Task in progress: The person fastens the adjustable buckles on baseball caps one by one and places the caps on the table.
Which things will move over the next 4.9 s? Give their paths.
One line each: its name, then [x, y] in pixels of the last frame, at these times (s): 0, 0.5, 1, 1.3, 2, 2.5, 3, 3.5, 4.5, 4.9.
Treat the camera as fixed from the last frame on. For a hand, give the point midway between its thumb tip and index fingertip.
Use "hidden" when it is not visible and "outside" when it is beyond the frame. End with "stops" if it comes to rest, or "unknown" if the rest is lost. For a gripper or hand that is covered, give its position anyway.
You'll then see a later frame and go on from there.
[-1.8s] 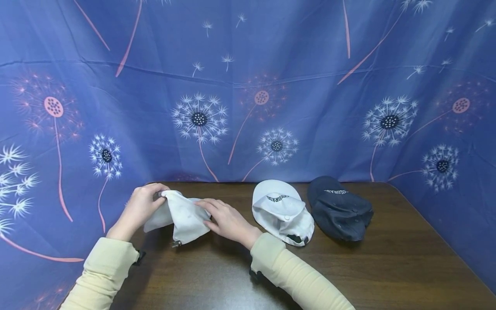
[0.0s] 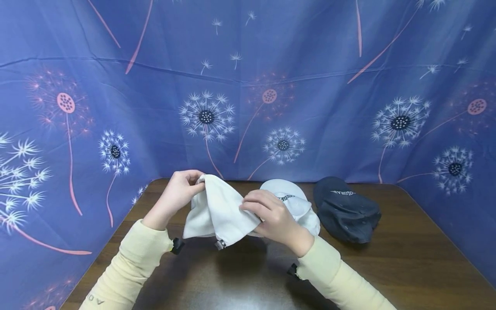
white baseball cap: [219, 214] [236, 216] [251, 220] [257, 218] [265, 222] [266, 223] [263, 225] [261, 228] [255, 229] [255, 229]
left hand: [211, 183] [226, 187] [240, 192] [246, 190] [263, 198] [270, 201] [271, 195] [272, 187] stops
right hand: [246, 212] [264, 205] [278, 200] [287, 199] [293, 194] [292, 196] [292, 196] [285, 202] [269, 215] [275, 217]

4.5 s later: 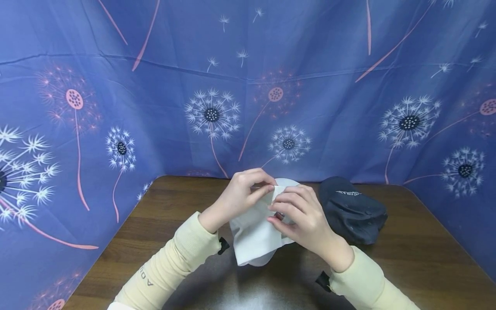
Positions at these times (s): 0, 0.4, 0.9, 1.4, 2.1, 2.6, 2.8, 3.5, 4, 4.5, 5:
white baseball cap: [260, 228] [260, 227] [265, 230] [270, 239] [269, 235] [273, 232] [274, 231] [280, 230] [280, 227] [282, 224] [291, 219]
left hand: [279, 188] [280, 188] [280, 187] [289, 200] [283, 187] [279, 180] [280, 178] [285, 180] [287, 184] [278, 194] [287, 232]
right hand: [274, 214] [280, 216] [293, 201] [294, 192] [293, 189] [289, 196] [289, 194] [291, 191] [293, 184] [293, 179] [297, 171]

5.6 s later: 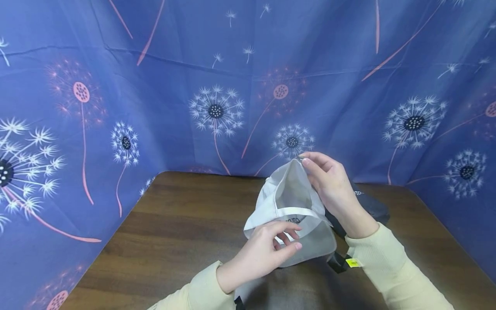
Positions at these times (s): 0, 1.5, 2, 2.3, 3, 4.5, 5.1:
white baseball cap: [291, 211] [281, 198] [283, 198] [285, 197] [289, 201] [291, 207] [289, 206]
left hand: [308, 241] [313, 217] [310, 218] [309, 214] [294, 203] [280, 179] [278, 181]
right hand: [306, 160] [308, 158] [312, 158] [314, 159] [316, 164] [311, 177] [307, 181]

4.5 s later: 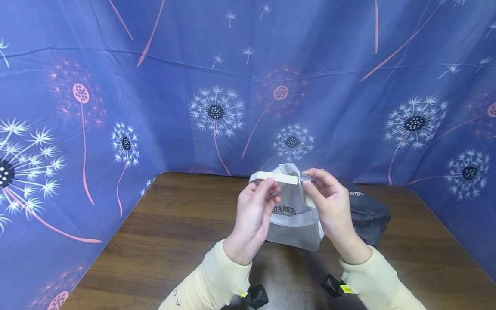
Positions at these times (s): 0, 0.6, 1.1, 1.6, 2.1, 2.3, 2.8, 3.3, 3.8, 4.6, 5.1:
left hand: [278, 181] [276, 182] [279, 182] [285, 186] [287, 186] [287, 187] [284, 187] [290, 189] [291, 199] [280, 182] [286, 192]
right hand: [309, 178] [304, 183] [302, 184] [298, 188] [297, 189] [295, 190] [294, 189] [293, 190] [300, 183] [311, 182] [313, 187]

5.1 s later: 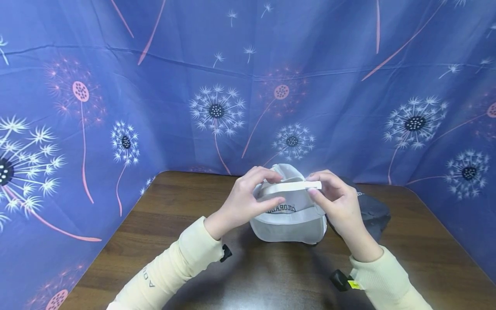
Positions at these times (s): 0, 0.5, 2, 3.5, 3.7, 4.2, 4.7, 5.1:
right hand: [314, 186] [313, 188] [317, 194] [327, 192] [328, 191] [328, 187] [322, 186] [306, 196]

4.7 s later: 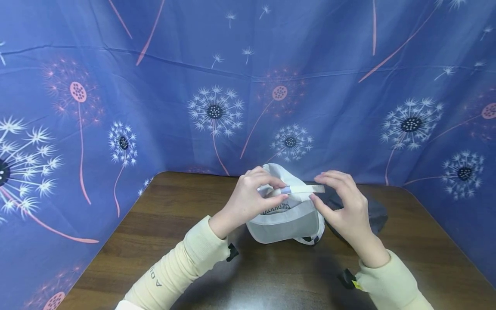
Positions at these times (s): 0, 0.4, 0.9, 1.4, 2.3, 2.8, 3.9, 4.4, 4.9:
white baseball cap: [284, 207] [285, 208] [284, 208] [286, 209] [287, 207] [284, 206] [281, 214] [282, 216] [278, 216]
left hand: [291, 193] [293, 193] [296, 199] [297, 202] [290, 206] [268, 185] [271, 195] [270, 196] [264, 188]
right hand: [320, 187] [304, 196] [297, 198] [296, 201] [301, 206] [305, 213] [307, 249] [307, 253] unknown

